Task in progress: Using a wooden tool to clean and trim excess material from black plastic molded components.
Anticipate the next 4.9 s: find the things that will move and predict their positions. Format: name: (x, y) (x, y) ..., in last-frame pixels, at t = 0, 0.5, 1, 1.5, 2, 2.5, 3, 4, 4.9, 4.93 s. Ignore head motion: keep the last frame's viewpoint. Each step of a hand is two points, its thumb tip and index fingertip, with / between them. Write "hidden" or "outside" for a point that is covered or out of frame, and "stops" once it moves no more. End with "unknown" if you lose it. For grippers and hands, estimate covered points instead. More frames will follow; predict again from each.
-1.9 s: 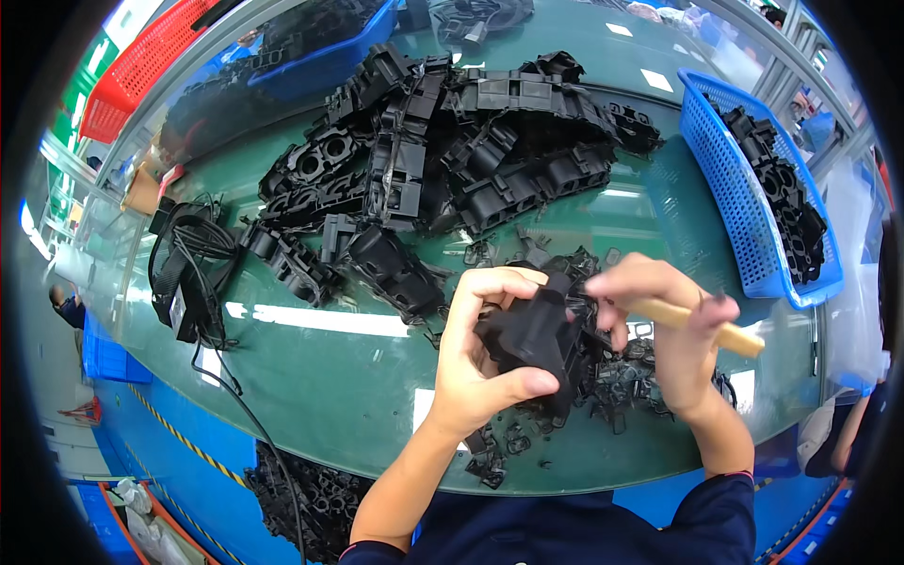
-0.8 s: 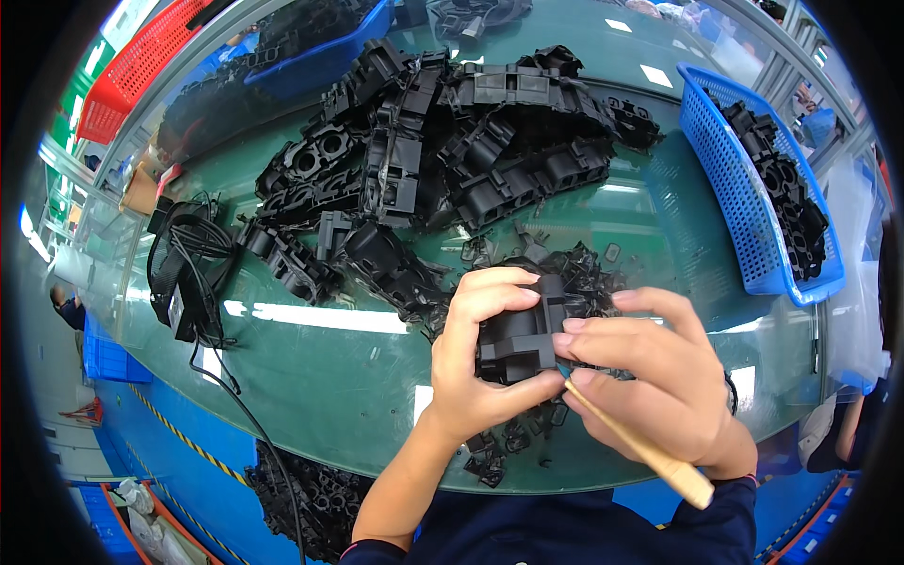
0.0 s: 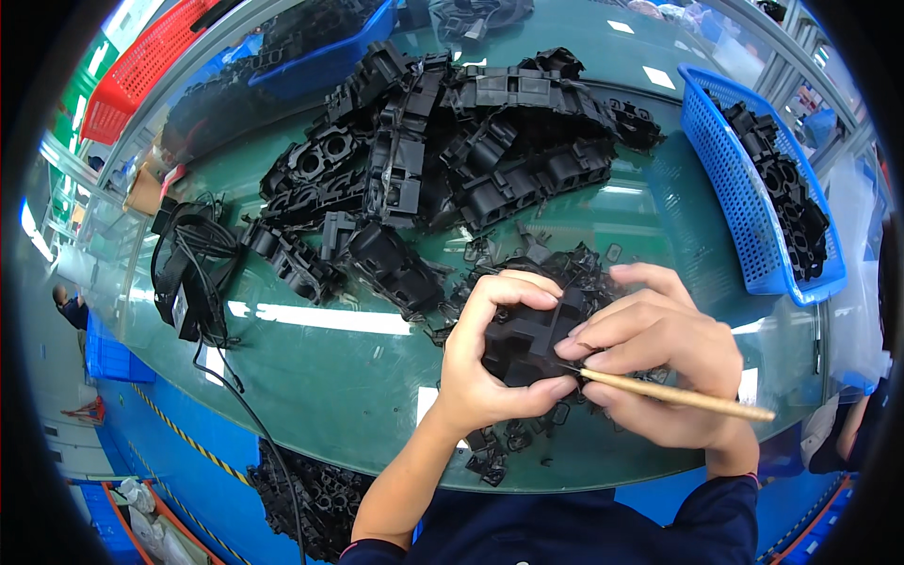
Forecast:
black plastic molded component: (534, 339) (542, 361) (536, 358) (547, 366) (538, 346) (530, 322) (532, 320) (558, 368) (526, 353) (524, 350)
wooden trimming tool with blue tip: (670, 394) (676, 412) (645, 438) (689, 345) (669, 395) (640, 431) (616, 453) (628, 323) (577, 315) (575, 312)
left hand: (569, 384)/(545, 300) (569, 423)/(566, 325) (566, 408)/(569, 323) (568, 406)/(576, 323) (575, 386)/(549, 300) (576, 365)/(496, 279) (567, 355)/(506, 281) (533, 366)/(507, 276) (501, 337)/(510, 274) (501, 334)/(512, 272)
right hand: (587, 386)/(602, 371) (592, 418)/(607, 398) (580, 400)/(586, 389) (619, 341)/(629, 321) (588, 392)/(601, 368) (569, 399)/(585, 378) (571, 392)/(587, 388) (586, 317)/(587, 297) (541, 317)/(549, 303) (540, 314)/(549, 301)

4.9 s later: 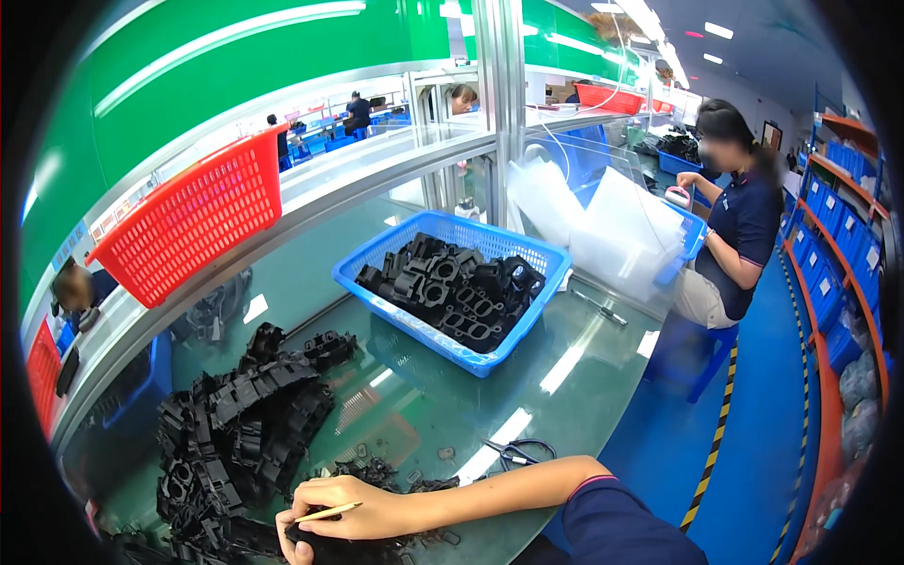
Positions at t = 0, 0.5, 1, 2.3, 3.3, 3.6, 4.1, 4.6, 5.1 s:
black plastic molded component: (325, 545) (318, 533) (315, 513) (299, 506) (292, 501) (291, 508) (293, 505) (308, 506) (323, 514)
wooden trimming tool with blue tip: (326, 513) (319, 481) (361, 449) (382, 505) (380, 475) (379, 499) (375, 521) (385, 533) (373, 480)
left hand: (302, 544)/(299, 508) (290, 528)/(296, 500) (296, 507)/(283, 457) (342, 508)/(289, 472) (259, 466)/(277, 449) (266, 476)/(273, 452) (261, 467)/(288, 452) (284, 458)/(303, 456) (301, 452)/(326, 464)
right hand: (306, 525)/(308, 516) (298, 503)/(303, 501) (313, 469)/(306, 455) (338, 485)/(332, 476) (338, 496)/(329, 484) (338, 512)/(324, 500) (335, 525)/(316, 515) (337, 515)/(339, 511) (332, 505)/(323, 484)

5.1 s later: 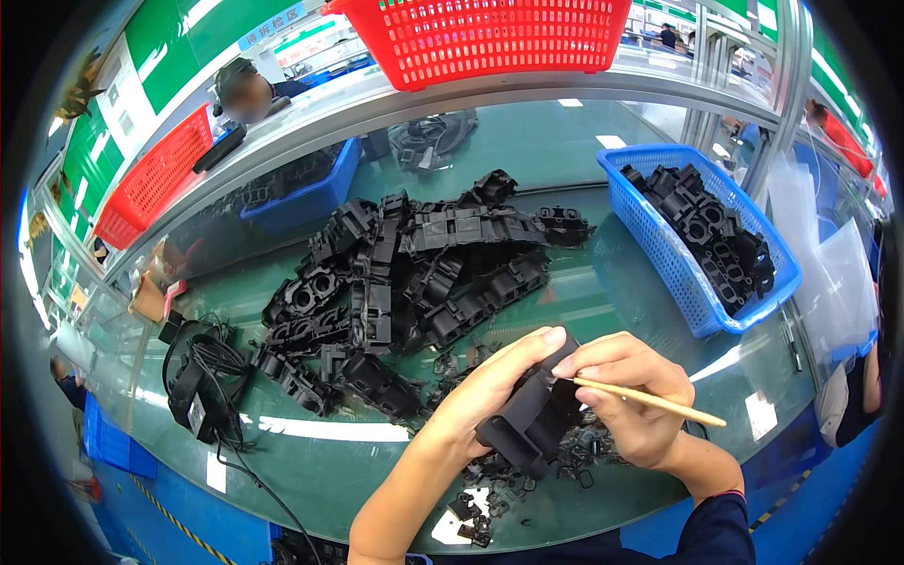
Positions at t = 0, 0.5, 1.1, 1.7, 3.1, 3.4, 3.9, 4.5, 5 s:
black plastic molded component: (537, 410) (528, 412) (531, 420) (583, 338) (551, 369) (549, 379) (559, 385) stops
wooden trimming tool with blue tip: (644, 398) (629, 423) (634, 438) (680, 382) (645, 413) (638, 431) (661, 405) (669, 409) (651, 421)
left hand: (548, 325)/(562, 351) (543, 318)/(567, 349) (553, 329)/(583, 359) (501, 345)/(530, 316) (521, 355)/(556, 305) (523, 359)/(564, 313) (543, 362)/(578, 324) (530, 369)/(567, 313) (537, 383)/(568, 316)
right hand: (563, 404)/(582, 378) (562, 412)/(573, 396) (561, 415)/(573, 404) (614, 340)/(640, 322) (575, 389)/(601, 364) (574, 396)/(598, 376) (596, 367)/(618, 357) (595, 389)/(620, 368) (582, 390)/(610, 370)

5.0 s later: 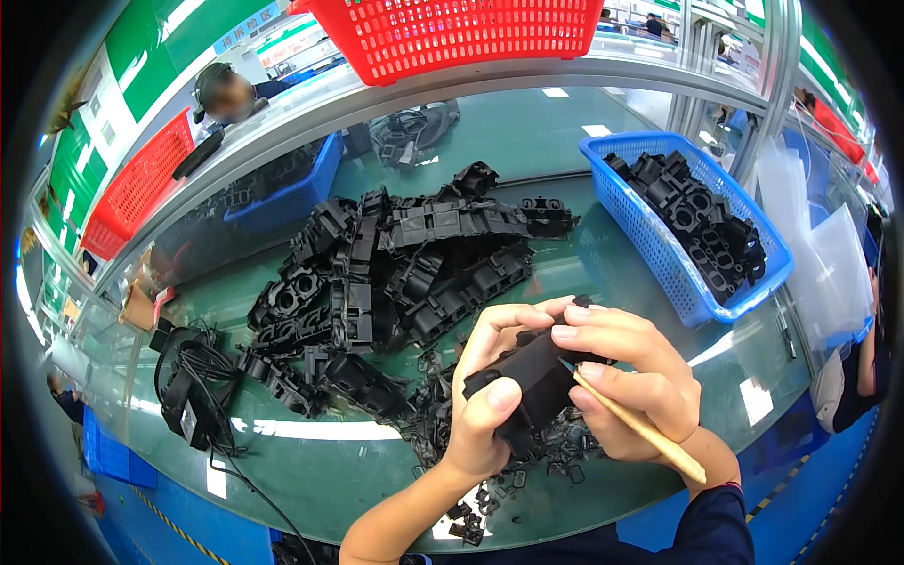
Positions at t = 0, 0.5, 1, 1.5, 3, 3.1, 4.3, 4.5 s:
black plastic molded component: (534, 381) (547, 385) (526, 381) (508, 390) (503, 388) (503, 389) (510, 398) (514, 393)
wooden trimming tool with blue tip: (636, 421) (670, 380) (672, 395) (650, 421) (658, 380) (658, 382) (664, 355) (675, 328)
left hand: (511, 385)/(546, 311) (522, 383)/(560, 318) (465, 325)/(554, 319) (463, 313)/(543, 334) (461, 312)/(541, 335) (461, 311)/(539, 334) (474, 319)/(545, 344) (474, 321)/(542, 335)
right hand: (562, 389)/(590, 368) (595, 367)/(612, 340) (586, 401)/(604, 365) (571, 416)/(581, 392) (576, 390)/(591, 368) (576, 393)/(591, 370) (587, 350)/(598, 336) (616, 333)/(625, 326)

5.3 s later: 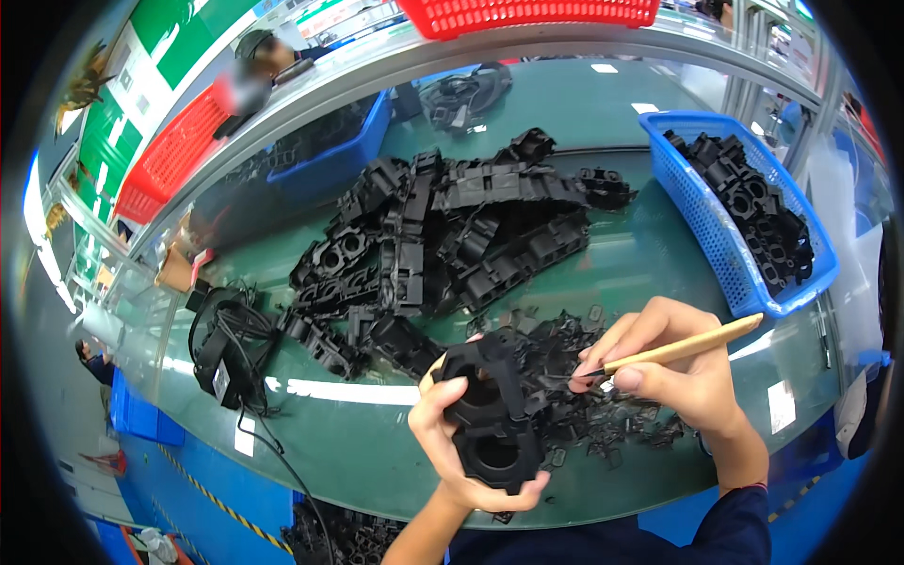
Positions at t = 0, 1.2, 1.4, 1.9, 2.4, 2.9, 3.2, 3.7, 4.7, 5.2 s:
black plastic molded component: (492, 417) (504, 420) (499, 416) (496, 418) (503, 395) (511, 393) (510, 392) (503, 397) stops
wooden trimming tool with blue tip: (678, 349) (620, 445) (614, 461) (631, 405) (617, 380) (610, 379) (612, 382) (596, 438) (613, 388) (608, 408)
left hand: (550, 466)/(454, 380) (562, 460)/(473, 413) (556, 461)/(465, 407) (551, 459)/(456, 404) (534, 468)/(432, 354) (519, 418)/(494, 358) (533, 422)/(498, 374) (549, 424)/(489, 372) (536, 424)/(502, 374) (547, 423)/(501, 371)
right hand: (612, 389)/(617, 369) (561, 444)/(558, 428) (556, 435)/(560, 420) (564, 435)/(567, 414) (556, 397)/(553, 384) (551, 392)/(550, 382) (549, 396)/(550, 384) (538, 409)/(547, 402) (553, 399)/(556, 388) (542, 403)/(550, 389)

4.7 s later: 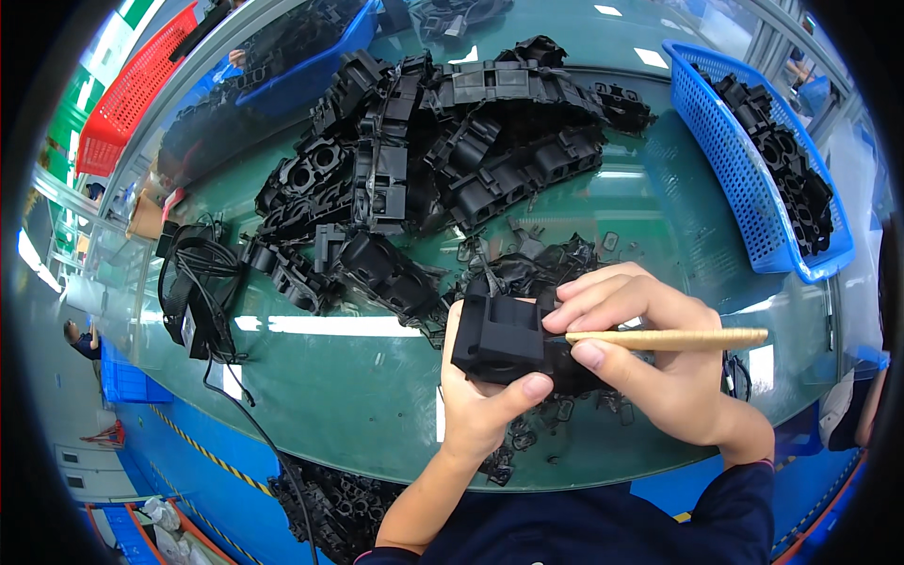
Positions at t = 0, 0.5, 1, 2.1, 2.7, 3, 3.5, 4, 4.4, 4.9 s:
black plastic molded component: (517, 343) (511, 343) (524, 355) (520, 351) (528, 356) (533, 372) (524, 371) (492, 371) (497, 374) (500, 373)
wooden trimming tool with blue tip: (661, 339) (650, 365) (661, 314) (652, 355) (635, 353) (638, 337) (644, 316) (667, 332) (655, 343) (676, 352)
left hand: (551, 378)/(504, 309) (563, 377)/(503, 306) (554, 383)/(519, 316) (560, 391)/(498, 304) (574, 395)/(511, 310) (535, 393)/(534, 323) (542, 406)/(521, 315) (488, 405)/(508, 325) (471, 427)/(508, 284) (426, 367)/(538, 341)
right hand: (580, 349)/(585, 335) (563, 352)/(576, 335) (578, 353)/(582, 336) (588, 343)/(579, 323) (579, 360)/(585, 354) (584, 367)/(585, 369) (604, 359)/(597, 356) (615, 339)/(621, 330) (586, 353)/(583, 328) (617, 346)/(578, 325)

